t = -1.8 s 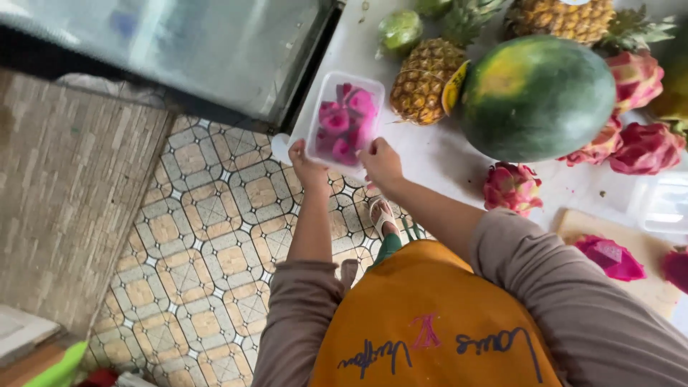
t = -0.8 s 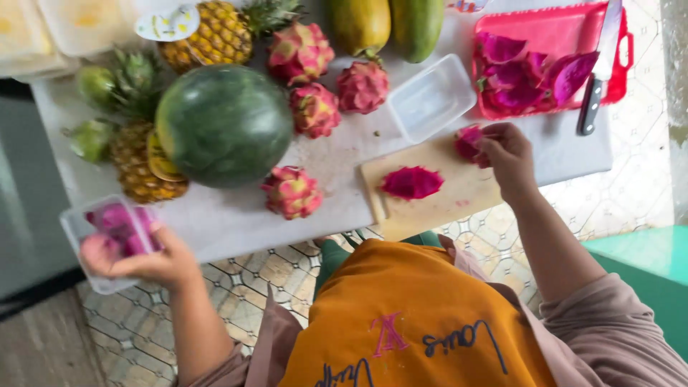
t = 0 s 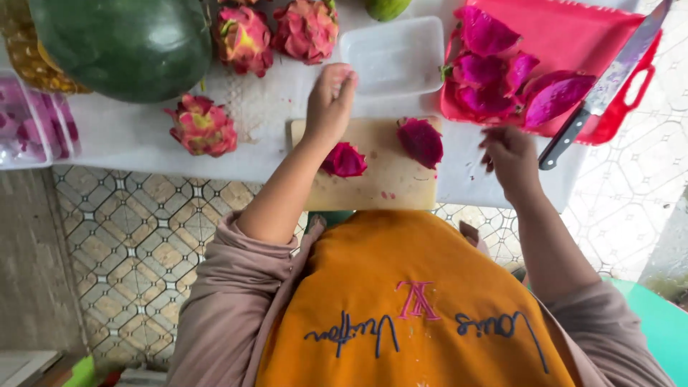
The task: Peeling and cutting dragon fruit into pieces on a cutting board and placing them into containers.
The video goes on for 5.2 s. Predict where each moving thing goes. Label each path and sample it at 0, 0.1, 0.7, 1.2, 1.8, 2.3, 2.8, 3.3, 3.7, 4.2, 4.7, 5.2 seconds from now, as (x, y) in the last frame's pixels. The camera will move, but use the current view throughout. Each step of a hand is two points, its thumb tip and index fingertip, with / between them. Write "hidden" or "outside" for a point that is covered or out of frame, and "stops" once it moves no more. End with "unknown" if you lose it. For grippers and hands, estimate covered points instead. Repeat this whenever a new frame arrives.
dragon fruit wedge with skin: (345, 160) (345, 160) (337, 156) (352, 149) (379, 101) (385, 66) (384, 66) (383, 67) (371, 69) (360, 72) (359, 67) (357, 73)
black-handled kitchen knife: (602, 91) (602, 91) (602, 91) (602, 91) (636, 112) (444, 147) (439, 146) (445, 155) (456, 157) (457, 139) (437, 157) (428, 149)
left hand: (352, 75)/(350, 70) (367, 99)/(369, 92) (305, 151)/(315, 157) (317, 125)/(344, 141) (345, 87)/(380, 91) (336, 63)/(371, 65) (339, 73)/(368, 58) (350, 67)/(366, 54) (362, 45)/(360, 78) (359, 44)/(350, 80) (347, 45)/(361, 62) (336, 48)/(344, 57)
right hand: (494, 149)/(483, 138) (470, 172)/(462, 165) (368, 159)/(363, 146) (480, 131)/(472, 118) (592, 170)/(608, 165) (482, 218)/(487, 188) (478, 213)/(479, 184) (482, 207)/(480, 174) (493, 213)/(493, 180) (487, 197)/(489, 170) (470, 207)/(470, 174) (455, 200)/(456, 171)

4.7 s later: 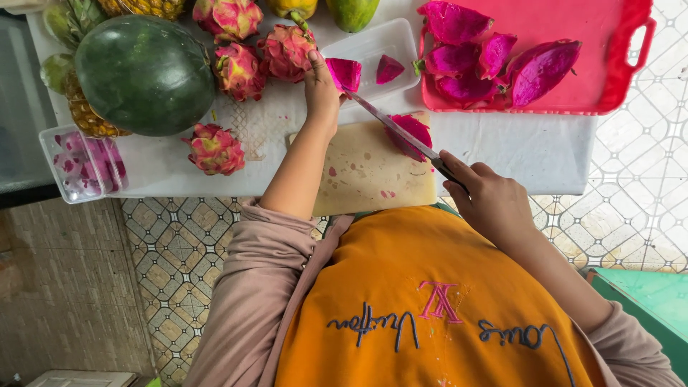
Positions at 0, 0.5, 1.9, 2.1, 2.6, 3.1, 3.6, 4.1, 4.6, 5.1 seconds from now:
dragon fruit wedge with skin: (343, 74) (343, 80) (382, 62) (496, 44) (503, 26) stops
dragon fruit wedge with skin: (410, 135) (410, 135) (410, 135) (410, 135) (409, 136) (363, 158) (364, 155) (373, 152) (395, 136) (401, 133)
black-handled kitchen knife: (409, 140) (401, 134) (487, 117) (561, 125) (438, 120) (451, 91) (588, 47) (579, 61) stops
left hand: (309, 51)/(333, 66) (300, 55)/(320, 65) (343, 35)/(354, 35) (481, 4)/(467, 47) (383, 113)/(389, 111) (332, 162)/(338, 159) (336, 158)/(341, 151) (336, 154)/(351, 155) (343, 135)/(359, 129) (345, 135)/(367, 123)
right hand: (451, 186)/(446, 153) (438, 182)/(435, 153) (498, 187)/(506, 157) (545, 199)/(558, 176) (437, 185)/(438, 164) (434, 145)/(442, 140) (553, 113)/(581, 91) (437, 149)/(431, 119) (431, 133)/(428, 114) (439, 130)/(434, 109)

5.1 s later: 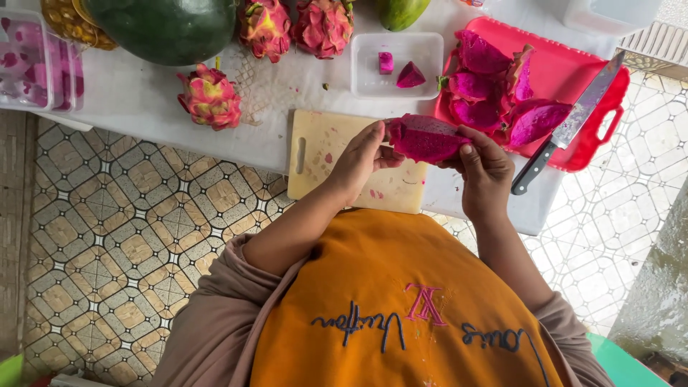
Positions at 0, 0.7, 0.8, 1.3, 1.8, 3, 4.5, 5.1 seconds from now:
dragon fruit wedge with skin: (426, 139) (437, 130) (444, 131) (452, 124) (460, 120) (475, 116) (397, 66) (398, 63)
black-handled kitchen knife: (570, 126) (570, 126) (570, 126) (570, 126) (570, 126) (570, 126) (442, 139) (438, 140)
left hand: (380, 123)/(399, 119) (388, 117)/(397, 96) (396, 119)/(405, 101) (395, 115)/(398, 103) (413, 114)/(409, 83) (406, 118)/(435, 96) (356, 51)/(368, 45) (361, 50)/(372, 46)
right hand: (463, 145)/(464, 125) (468, 151)/(477, 132) (474, 151)/(484, 134) (485, 146)/(493, 130) (492, 144)/(503, 130) (511, 133)/(515, 120) (461, 195)/(471, 179) (458, 182)/(460, 170)

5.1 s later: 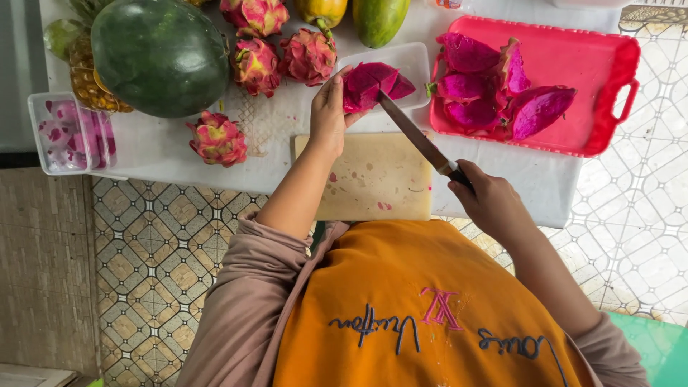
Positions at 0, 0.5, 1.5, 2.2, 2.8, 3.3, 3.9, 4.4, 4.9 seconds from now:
dragon fruit wedge with skin: (368, 86) (359, 87) (354, 98) (357, 98) (361, 99) (356, 96) (342, 84) (351, 86) (343, 95)
black-handled kitchen knife: (427, 148) (435, 162) (407, 155) (397, 152) (409, 152) (410, 145) (427, 139) (425, 131) (429, 144)
left hand: (338, 75)/(351, 67) (332, 77)/(345, 71) (331, 89)/(336, 86) (335, 88)/(340, 87) (354, 95)/(347, 93) (354, 94)/(344, 86) (330, 87)/(326, 66) (338, 90)/(338, 69) (338, 87)/(338, 76)
right hand: (456, 186)/(457, 173) (474, 202)/(471, 176) (438, 191)/(437, 175) (429, 195)/(426, 179) (435, 192)/(436, 174) (437, 186)/(435, 170) (469, 178)/(467, 151) (465, 172)/(464, 147) (465, 176)/(459, 162)

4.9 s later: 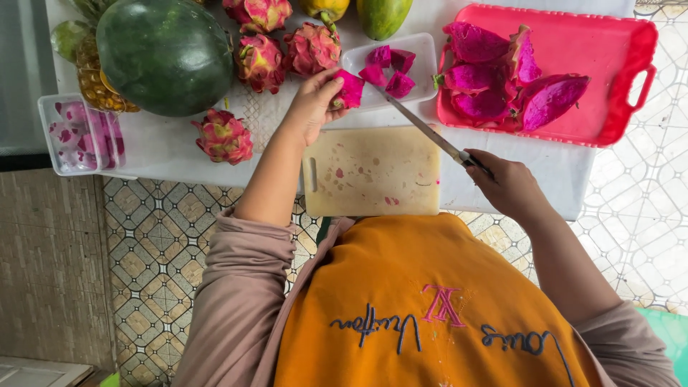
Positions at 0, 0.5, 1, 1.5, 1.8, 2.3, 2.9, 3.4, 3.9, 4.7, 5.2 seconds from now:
dragon fruit wedge with skin: (347, 89) (491, 90) (566, 43) (566, 43) (566, 43) (566, 43) (566, 43) (566, 43) hidden hidden hidden
black-handled kitchen knife: (435, 137) (584, 158) (614, 154) (591, 86) (571, 96) (568, 103) (568, 103) (595, 88) (410, 197) (341, 195) (344, 172)
pink dragon fruit with yellow-green scales: (261, 62) (261, 62) (261, 62) (261, 62) (267, 63) (256, 71) (277, 102) (364, 157) (364, 154) (372, 155) (376, 153)
left hand: (342, 81)/(342, 70) (486, 80)/(488, 58) (495, 76)/(505, 39) (232, 74)/(224, 50) (261, 55)/(268, 34) (252, 99)/(258, 47) (270, 135)/(282, 71) (355, 191)/(373, 131) (367, 167)/(349, 133) (367, 161)/(359, 139) (375, 153)/(365, 137)
right hand: (473, 169)/(466, 155) (575, 212)/(575, 197) (580, 204)/(605, 185) (553, 137)/(575, 115) (536, 141)/(583, 114) (414, 205)/(429, 198) (483, 183)/(507, 180) (560, 151)/(574, 132) (407, 244)/(409, 239) (342, 246)/(354, 256) (345, 222)/(357, 232)

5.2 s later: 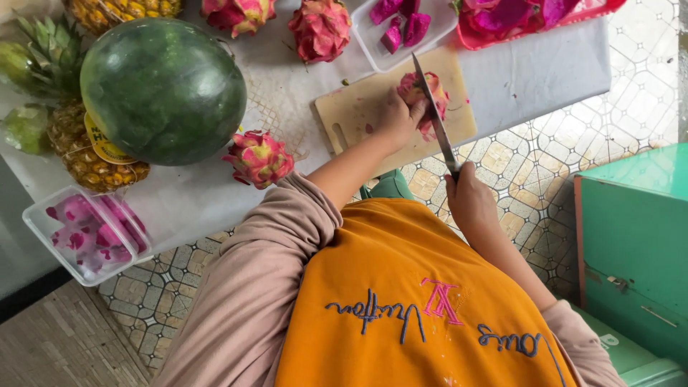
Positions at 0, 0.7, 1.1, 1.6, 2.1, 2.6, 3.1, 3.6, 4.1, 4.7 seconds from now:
black-handled kitchen knife: (436, 124) (433, 151) (427, 136) (413, 117) (395, 111) (413, 129) (431, 139) (401, 133) (388, 128) (381, 127)
pink dragon fruit with yellow-green scales: (423, 102) (407, 119) (405, 111) (412, 112) (399, 112) (352, 107) (355, 111) stops
left hand: (426, 101)/(403, 93) (406, 115)/(380, 111) (402, 101)/(387, 114) (413, 112)/(388, 108) (392, 111)/(369, 102) (326, 102)/(329, 96) (332, 104)/(335, 94) (337, 96)/(342, 95) (336, 99)/(339, 100) (333, 106)/(335, 107)
right hand: (445, 177)/(460, 181) (449, 206)/(464, 204) (453, 191)/(462, 187) (436, 162)/(446, 158) (414, 160)/(425, 154) (433, 173)/(443, 172) (441, 184)/(453, 187) (425, 176)/(436, 176) (414, 178)/(426, 176) (407, 171)/(419, 166)

